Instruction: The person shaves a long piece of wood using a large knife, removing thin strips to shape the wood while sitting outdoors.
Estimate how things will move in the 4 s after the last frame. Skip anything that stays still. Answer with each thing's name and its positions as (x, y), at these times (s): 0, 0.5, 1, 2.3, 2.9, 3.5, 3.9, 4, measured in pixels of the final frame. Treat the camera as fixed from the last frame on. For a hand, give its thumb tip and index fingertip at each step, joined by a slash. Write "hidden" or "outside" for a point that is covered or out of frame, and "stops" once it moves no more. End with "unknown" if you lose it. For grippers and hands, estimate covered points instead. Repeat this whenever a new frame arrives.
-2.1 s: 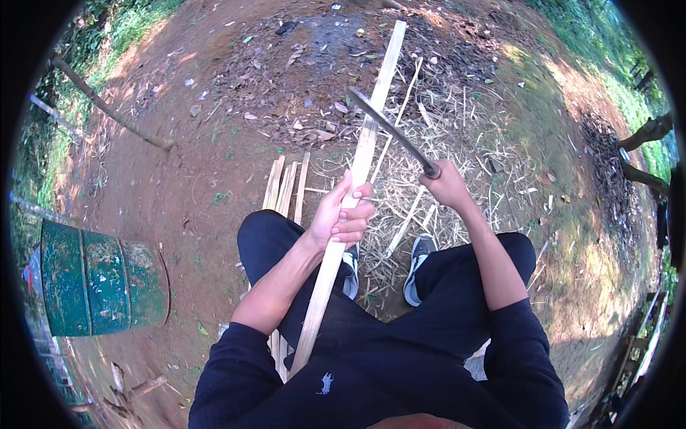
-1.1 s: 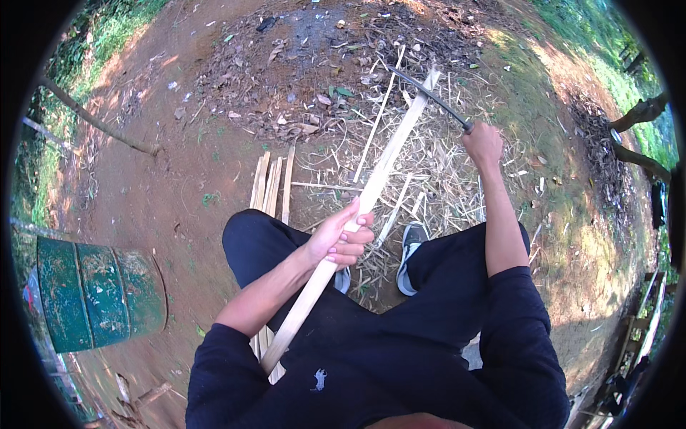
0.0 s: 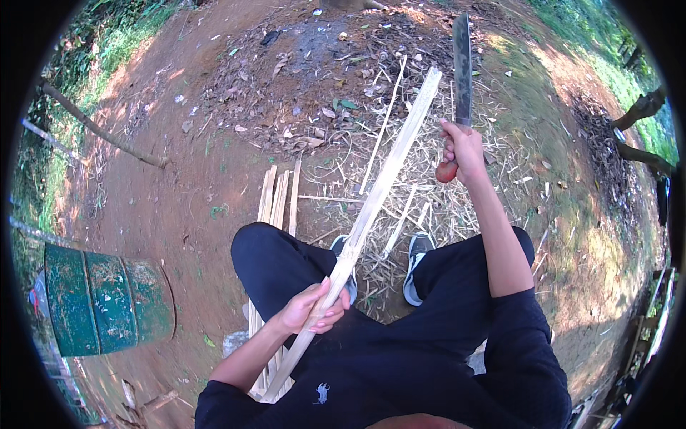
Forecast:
long pale bamboo strip: (361, 228) (369, 226) (385, 215) (365, 213) (367, 204) (369, 211) (362, 217) (355, 222)
machete with reddish handle: (462, 102) (449, 98) (450, 101) (344, 199) (339, 207) (347, 197) (372, 176) (377, 164)
left hand: (324, 276)/(348, 304) (350, 252)/(367, 271) (394, 219)/(406, 214) (381, 217)/(381, 204) (379, 221)/(376, 205) (384, 219)/(383, 216) (378, 209)/(380, 203) (374, 200)/(381, 189)
right hand: (442, 121)/(446, 134) (428, 134)/(423, 141) (434, 138)/(440, 151) (395, 196)/(397, 189) (393, 200)/(397, 196) (398, 197)/(405, 192) (415, 175)/(418, 174) (423, 168)/(426, 166)

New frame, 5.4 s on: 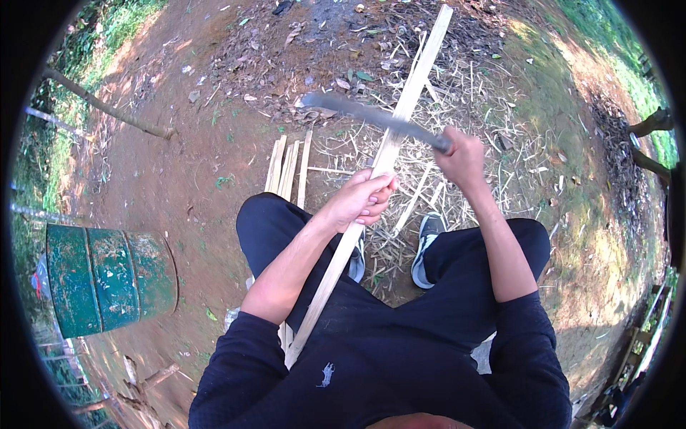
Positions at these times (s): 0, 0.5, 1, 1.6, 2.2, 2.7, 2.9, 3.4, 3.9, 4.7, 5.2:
long pale bamboo strip: (374, 184) (374, 180) (381, 186) (373, 192) (384, 205) (376, 199) (378, 202) (394, 190) (380, 191) (397, 198) (385, 201)
machete with reddish handle: (394, 124) (367, 156) (366, 153) (403, 137) (382, 154) (391, 140) (385, 153) (480, 101) (480, 63) (387, 165) (407, 138)
left hand: (389, 174)/(392, 188) (388, 175)/(387, 193) (393, 179)/(393, 197) (393, 167)/(393, 179) (405, 184)/(405, 195) (393, 181)/(388, 193) (395, 190)/(396, 200) (401, 195)/(402, 208) (386, 174)/(399, 184) (408, 201)/(406, 209) (403, 189)/(403, 198)
right hand: (438, 141)/(446, 148) (423, 159)/(430, 159) (422, 159)/(429, 158) (442, 143)/(450, 142) (426, 150)/(435, 152) (435, 150)/(438, 151) (434, 148)/(440, 149) (489, 143)/(489, 149) (481, 113)/(484, 123) (441, 167)/(446, 161) (449, 149)/(456, 150)

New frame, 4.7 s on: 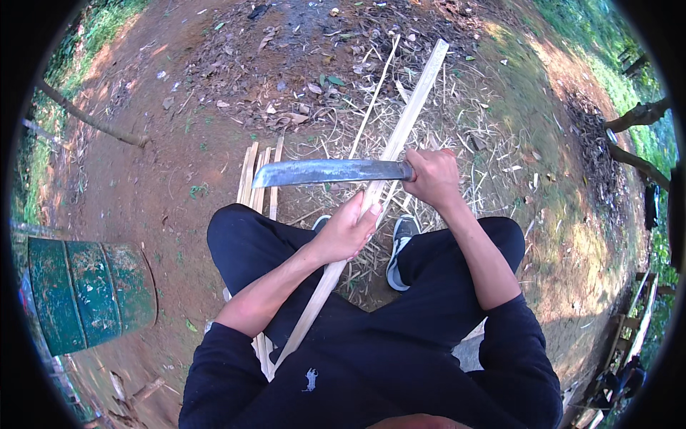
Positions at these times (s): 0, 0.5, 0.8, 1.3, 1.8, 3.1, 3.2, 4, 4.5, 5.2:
long pale bamboo strip: (368, 204) (355, 207) (350, 197) (349, 201) (359, 214) (353, 221) (359, 224) (356, 234) (356, 237) (365, 245)
machete with reddish handle: (357, 171) (377, 143) (399, 133) (378, 141) (368, 170) (364, 170) (384, 169) (394, 174) (378, 208) (413, 143)
left hand: (378, 206)/(377, 214) (373, 195)/(374, 203) (368, 192)/(367, 196) (366, 195)/(368, 200) (372, 202)/(377, 206) (373, 211)/(376, 214) (378, 216)/(382, 220) (358, 248)/(365, 253) (352, 272)/(358, 276) (366, 264)/(376, 267)
right hand: (412, 171)/(416, 165) (420, 152)/(427, 153) (436, 148)/(442, 153) (420, 154)/(427, 158) (418, 153)/(426, 155) (424, 158)/(430, 158) (438, 152)/(443, 153) (447, 176)/(452, 174) (441, 178)/(446, 177) (450, 163)/(456, 164)

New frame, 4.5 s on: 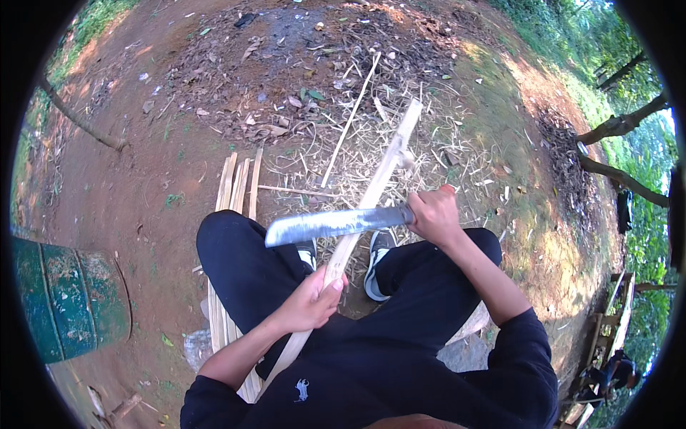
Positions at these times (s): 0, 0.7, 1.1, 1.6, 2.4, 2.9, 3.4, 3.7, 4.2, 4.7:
long pale bamboo strip: (345, 247) (353, 254) (355, 248) (347, 251) (360, 250) (365, 254) (373, 254) (381, 250) (359, 238) (353, 245)
machete with reddish handle: (362, 220) (395, 158) (400, 150) (363, 223) (373, 233) (367, 231) (367, 251) (400, 244) (498, 149) (415, 126)
left hand: (343, 280)/(347, 285) (355, 273)/(364, 276) (360, 268)/(370, 272) (329, 268)/(349, 283) (344, 276)/(353, 292) (357, 280)/(362, 294) (361, 285)/(365, 298) (370, 299)/(372, 310) (353, 263)/(366, 268) (339, 279)/(353, 275)
right hand: (422, 192)/(427, 191) (430, 178)/(436, 179) (440, 173)/(444, 173) (410, 219)/(419, 216) (408, 243)/(419, 231) (404, 256)/(420, 247) (409, 264)/(424, 250) (462, 213)/(466, 206) (494, 173)/(499, 179) (393, 165)/(407, 186)

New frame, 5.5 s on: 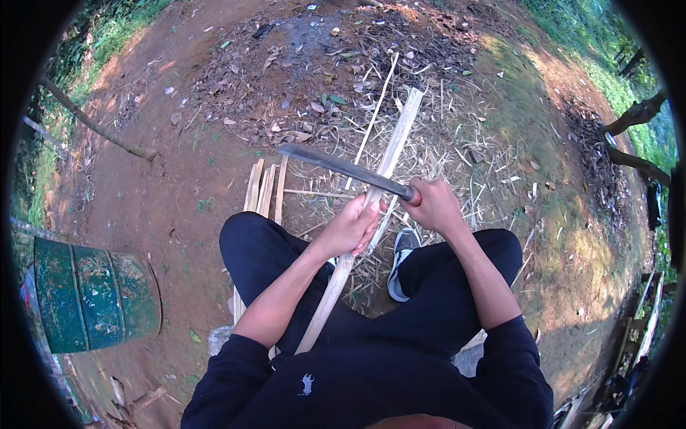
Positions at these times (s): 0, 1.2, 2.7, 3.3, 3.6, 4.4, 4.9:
long pale bamboo strip: (361, 223) (353, 226) (344, 230) (355, 250) (348, 238) (356, 242) (346, 241)
machete with reddish handle: (367, 177) (388, 182) (347, 185) (454, 134) (434, 114) (359, 192) (370, 172)
left hand: (376, 202)/(382, 212) (368, 209)/(372, 220) (349, 228)/(359, 233) (354, 259)/(361, 271) (349, 249)/(363, 246) (384, 204)/(389, 214) (378, 195)/(381, 202)
right hand: (405, 198)/(417, 197) (435, 183)/(438, 180) (401, 192)/(408, 190) (466, 156)/(466, 168) (442, 158)/(447, 166) (409, 197)/(413, 192) (414, 175)/(418, 172)

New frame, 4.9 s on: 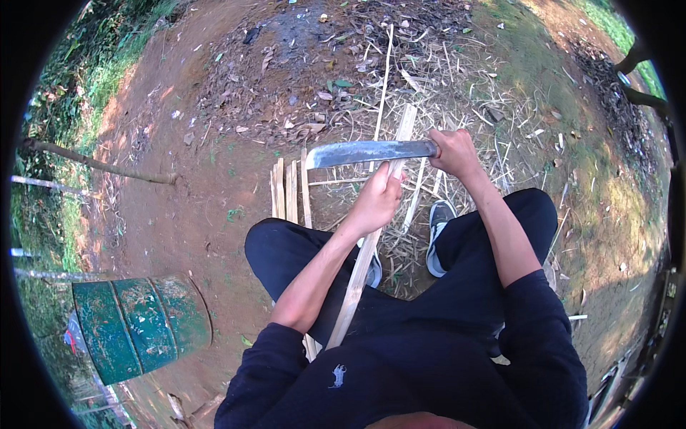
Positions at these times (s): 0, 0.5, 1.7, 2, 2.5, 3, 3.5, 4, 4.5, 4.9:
long pale bamboo strip: (374, 227) (356, 223) (385, 221) (385, 219) (382, 224) (385, 222) (367, 220) stops
machete with reddish handle: (388, 150) (492, 85) (431, 88) (425, 90) (413, 96) (421, 94) (420, 117) (416, 122) stops
left hand: (398, 174)/(404, 180) (356, 163)/(383, 167) (390, 170)/(402, 182) (391, 165)/(396, 170) (393, 168)/(391, 172) (392, 166)/(392, 171) (377, 161)/(375, 164) stops
right hand: (434, 146)/(437, 142) (476, 111)/(481, 113) (410, 137)/(422, 144) (405, 139)/(420, 148) (404, 140)/(422, 152) (408, 133)/(429, 154) (416, 153)/(425, 154) (408, 158)/(416, 158) (413, 173)/(423, 168) (418, 169)/(427, 166)

